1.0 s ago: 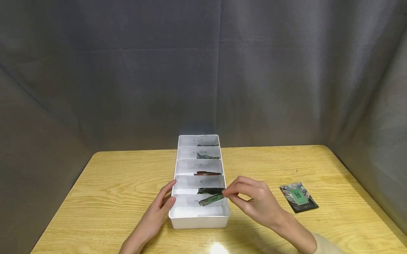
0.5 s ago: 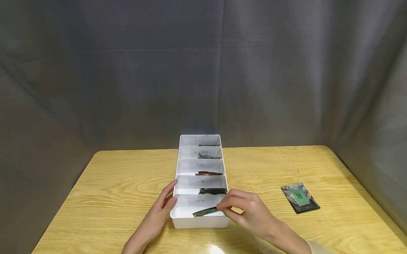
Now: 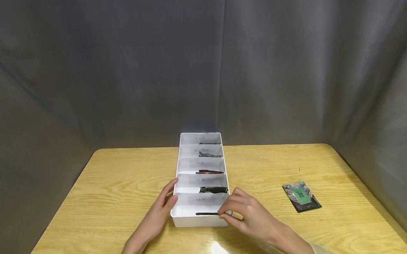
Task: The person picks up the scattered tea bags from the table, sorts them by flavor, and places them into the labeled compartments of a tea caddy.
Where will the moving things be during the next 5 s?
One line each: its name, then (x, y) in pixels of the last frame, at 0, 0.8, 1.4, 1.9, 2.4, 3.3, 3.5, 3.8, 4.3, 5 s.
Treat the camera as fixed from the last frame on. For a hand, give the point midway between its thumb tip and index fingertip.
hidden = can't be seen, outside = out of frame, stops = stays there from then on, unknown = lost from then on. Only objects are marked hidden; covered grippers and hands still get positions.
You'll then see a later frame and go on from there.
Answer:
black tea bag packet with green label: (301, 196) (301, 196) (301, 196) (301, 196) (301, 196) (308, 201) (309, 201) (301, 196) (286, 188) (272, 195)
right hand: (219, 211) (228, 206) (269, 175) (287, 173) (291, 177) (296, 182) (297, 182) (297, 177) (286, 171) (271, 173)

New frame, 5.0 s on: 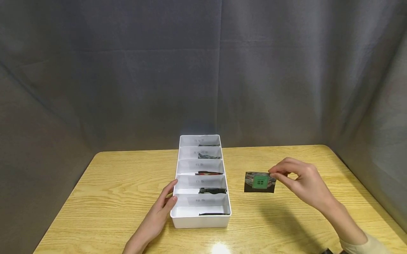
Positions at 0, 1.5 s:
black tea bag packet with green label: (260, 182) (210, 207)
right hand: (268, 173) (220, 198)

